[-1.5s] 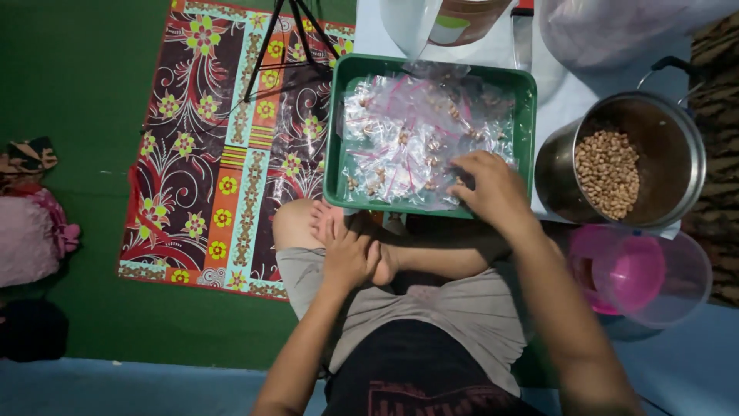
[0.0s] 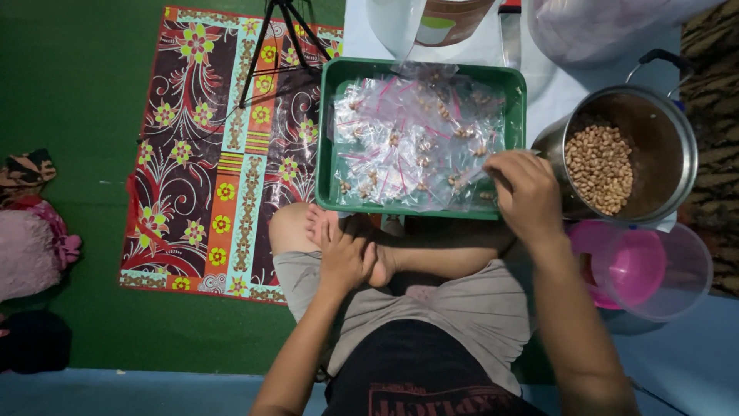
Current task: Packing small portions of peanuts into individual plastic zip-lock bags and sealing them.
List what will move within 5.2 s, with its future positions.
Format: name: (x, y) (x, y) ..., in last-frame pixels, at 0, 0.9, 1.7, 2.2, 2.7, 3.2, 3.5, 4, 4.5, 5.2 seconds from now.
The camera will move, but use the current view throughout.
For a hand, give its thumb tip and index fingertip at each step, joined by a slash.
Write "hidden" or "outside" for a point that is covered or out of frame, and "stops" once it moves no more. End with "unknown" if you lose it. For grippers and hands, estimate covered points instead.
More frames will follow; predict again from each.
small clear zip-lock bag: (479, 171) (488, 176) (509, 182) (501, 168) (479, 215) (430, 253) (426, 242) (425, 247) (423, 241) (415, 246)
left hand: (372, 247)/(368, 233) (372, 246)/(367, 232) (372, 246)/(366, 233) (371, 243)/(366, 232) (386, 245)/(375, 233) (436, 270)/(431, 254) (426, 260)/(419, 242) (422, 258)/(420, 237) (416, 258)/(415, 252) (418, 262)/(417, 260)
right hand: (490, 167)/(482, 168) (479, 172)/(490, 164) (527, 158)/(513, 146) (513, 173)/(528, 141) (479, 223)/(483, 223) (441, 255)/(439, 245) (444, 247)/(443, 235) (443, 254)/(434, 217) (432, 251)/(440, 245) (426, 255)/(423, 256)

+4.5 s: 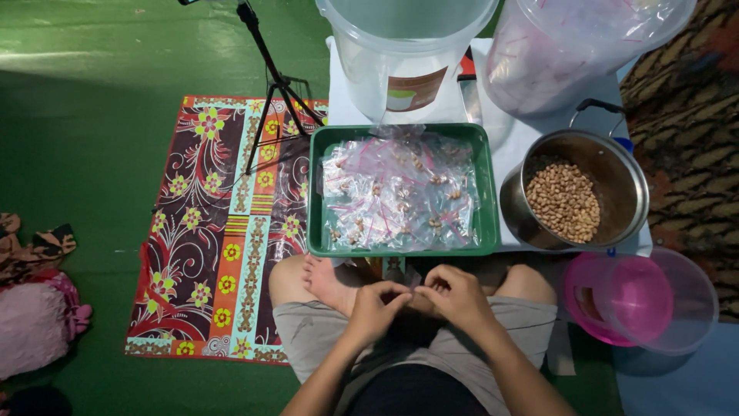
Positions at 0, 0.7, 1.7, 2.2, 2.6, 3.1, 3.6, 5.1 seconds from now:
small clear zip-lock bag: (413, 283) (406, 288) (411, 282) (414, 282) (544, 217) (563, 204) (598, 192) (578, 195)
left hand: (407, 299)/(407, 294) (410, 303)/(410, 301) (397, 296)/(395, 293) (396, 296)/(393, 287) (383, 291)/(374, 281) (377, 291)/(372, 294) stops
right hand: (422, 292)/(428, 285) (416, 295)/(414, 297) (421, 288)/(424, 275) (440, 282)/(436, 269) (584, 232)/(585, 223) (595, 204)/(604, 191) (632, 192)/(639, 177) (611, 197)/(620, 188)

